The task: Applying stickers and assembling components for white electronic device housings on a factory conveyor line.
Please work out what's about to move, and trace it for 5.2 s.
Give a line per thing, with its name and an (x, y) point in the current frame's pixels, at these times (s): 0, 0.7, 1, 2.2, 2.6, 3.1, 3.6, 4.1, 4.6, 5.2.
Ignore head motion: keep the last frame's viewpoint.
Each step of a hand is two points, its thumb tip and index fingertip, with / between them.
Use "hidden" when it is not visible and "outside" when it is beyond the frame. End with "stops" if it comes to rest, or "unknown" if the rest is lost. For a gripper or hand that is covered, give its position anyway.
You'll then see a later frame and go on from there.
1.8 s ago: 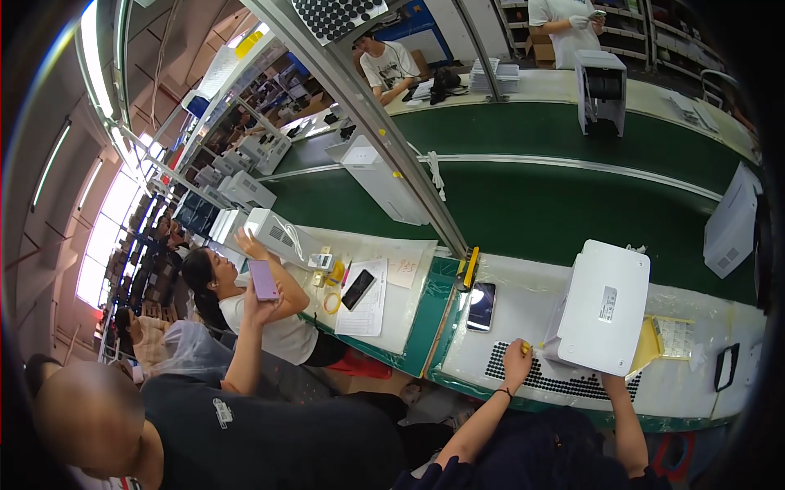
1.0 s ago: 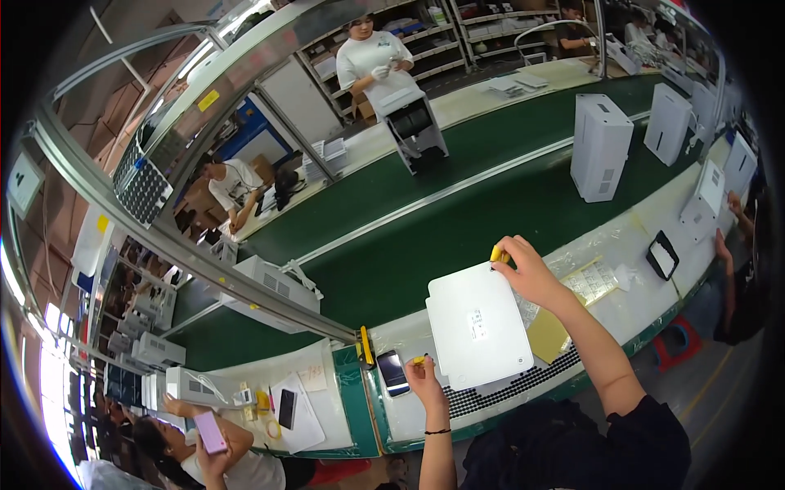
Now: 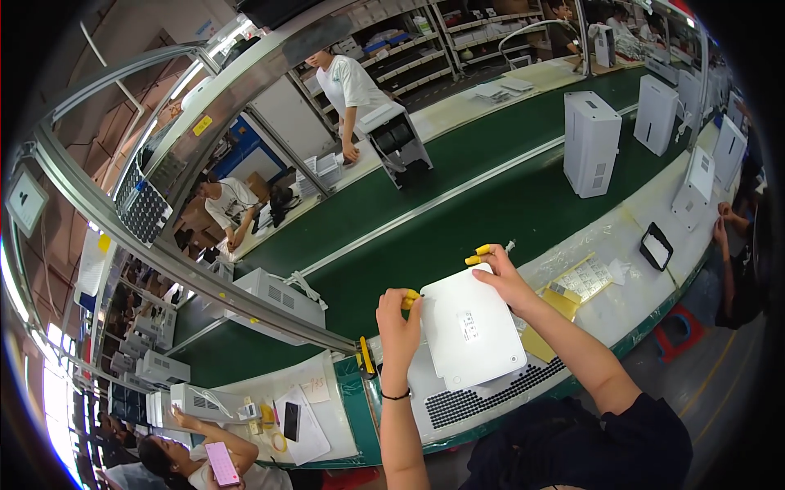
white device housing with power cord: (471, 328) (471, 328) (471, 328) (471, 328) (471, 328) (471, 328) (471, 328) (467, 330) (468, 319) (433, 249)
left hand: (414, 300)/(408, 299) (426, 298)/(425, 293) (426, 305)/(424, 298) (440, 389)/(430, 379) (439, 393)/(432, 384) (452, 385)/(450, 378) (449, 391)/(442, 379) (451, 378)/(423, 362) (458, 371)/(427, 355) (429, 388)/(426, 374)
right hand: (473, 272)/(479, 255) (475, 272)/(479, 255) (476, 271)/(479, 254) (517, 363)/(520, 352) (519, 377)/(527, 364) (518, 379)/(527, 365) (521, 352)/(526, 316) (471, 326)/(484, 286) (469, 315)/(483, 277) (432, 231)/(448, 205)

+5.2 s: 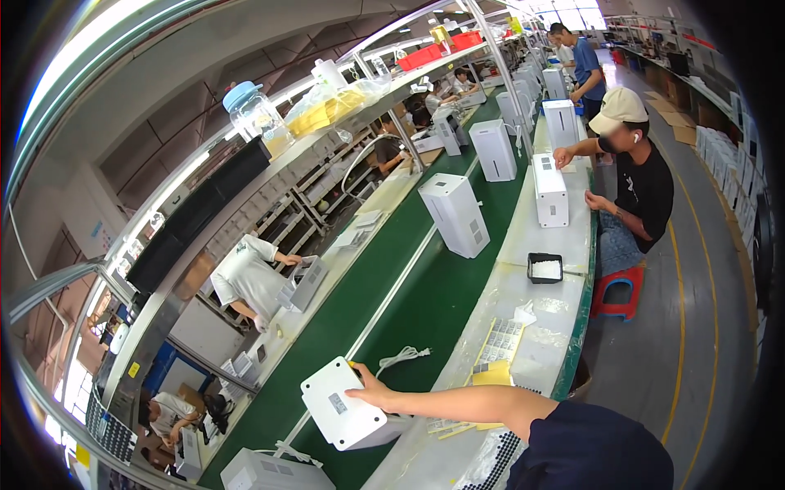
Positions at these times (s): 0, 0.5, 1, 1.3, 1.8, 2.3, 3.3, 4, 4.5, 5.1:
white device housing with power cord: (352, 407) (340, 398) (338, 387) (341, 378) stops
white device housing with power cord: (273, 474) (273, 474) (273, 474) (273, 474) (273, 474) (273, 474) (273, 474) (274, 464) (262, 470) (322, 472)
left hand: outside outside outside/(442, 486) (468, 481)/(460, 482) (490, 485)/(471, 477) (490, 483)/(469, 478) (308, 482)/outside (263, 467)/(248, 485) (286, 473)/(263, 487) outside
right hand: (344, 394)/(348, 366) (325, 382)/(323, 359) (324, 368)/(330, 348) (374, 393)/(373, 372) (497, 460)/(477, 457) (500, 457)/(483, 456) (500, 453)/(487, 452) (454, 443)/(442, 436) (356, 415)/(362, 413) (359, 431)/(369, 452)

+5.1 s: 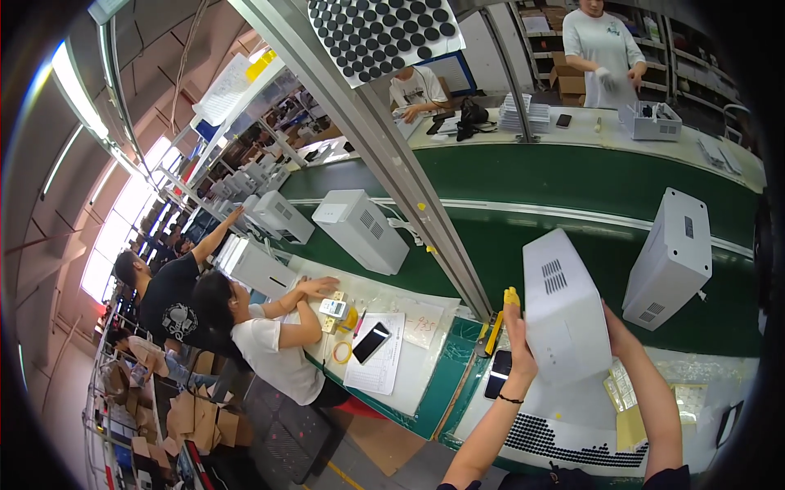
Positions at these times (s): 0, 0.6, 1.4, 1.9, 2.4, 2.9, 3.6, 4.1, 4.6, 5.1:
white device housing with power cord: (565, 307) (579, 336) (594, 371) stops
left hand: (523, 319)/(509, 298) (564, 379)/(529, 344) (543, 421)/(547, 401) (554, 431)/(565, 407) (539, 463)/(550, 445) (545, 452)/(549, 447) (550, 440)/(547, 437) (530, 429)/(527, 429) (535, 354)/(532, 352) (580, 320)/(572, 314)
right hand: (602, 299)/(576, 317) (589, 314)/(574, 317) (609, 370)/(611, 365) (571, 451)/(572, 437) (575, 452)/(577, 452) (582, 447)/(582, 444) (651, 333)/(661, 326) (638, 323)/(642, 316) (640, 345)/(647, 338) (638, 343)/(646, 335)

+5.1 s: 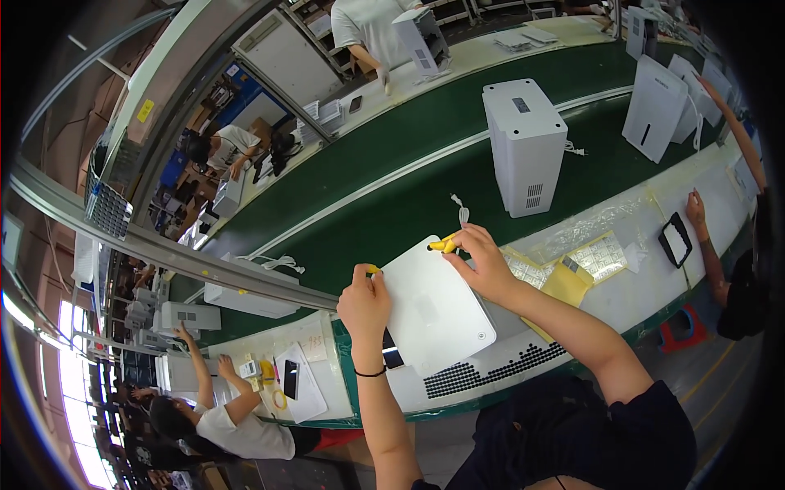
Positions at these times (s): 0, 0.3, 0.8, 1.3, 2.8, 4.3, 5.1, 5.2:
yellow label backing sheet: (559, 292) (559, 292) (559, 292) (559, 292) (559, 292) (559, 292) (542, 321) (540, 331)
left hand: (379, 275)/(370, 274) (380, 283)/(371, 282) (377, 280)/(367, 282) (377, 276)/(370, 275) (413, 391)/(376, 367) (435, 382)/(418, 382) (505, 388)/(482, 369) (511, 385)/(485, 364)
right hand: (448, 261)/(451, 249) (447, 259)/(451, 248) (448, 259)/(452, 247) (448, 258)/(452, 248) (485, 335)/(486, 327) (590, 264)/(601, 261) (563, 313)/(557, 289) (565, 324)/(557, 298)

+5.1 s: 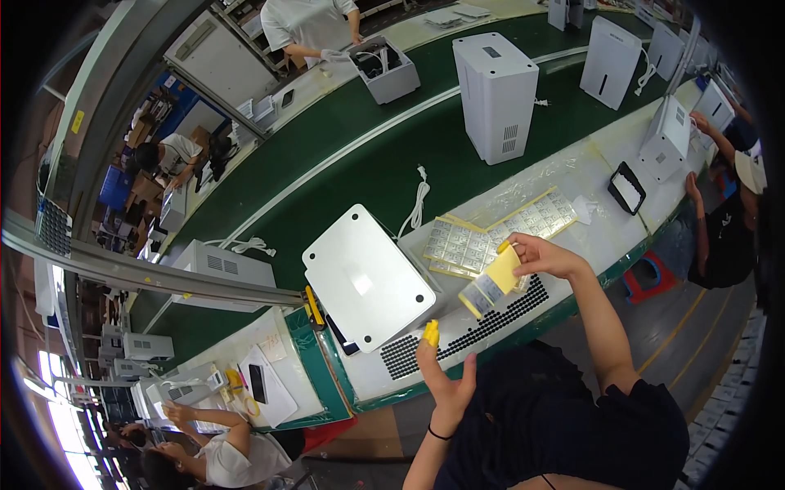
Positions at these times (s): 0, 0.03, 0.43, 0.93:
yellow label backing sheet: (493, 282) (492, 291) (482, 329) (465, 339)
left hand: (464, 354)/(433, 336) (469, 351)/(436, 331) (467, 339)/(461, 323) (455, 340)/(457, 329)
right hand: (513, 269)/(503, 246) (516, 279)/(503, 255) (503, 315)/(495, 294) (474, 324)/(471, 317)

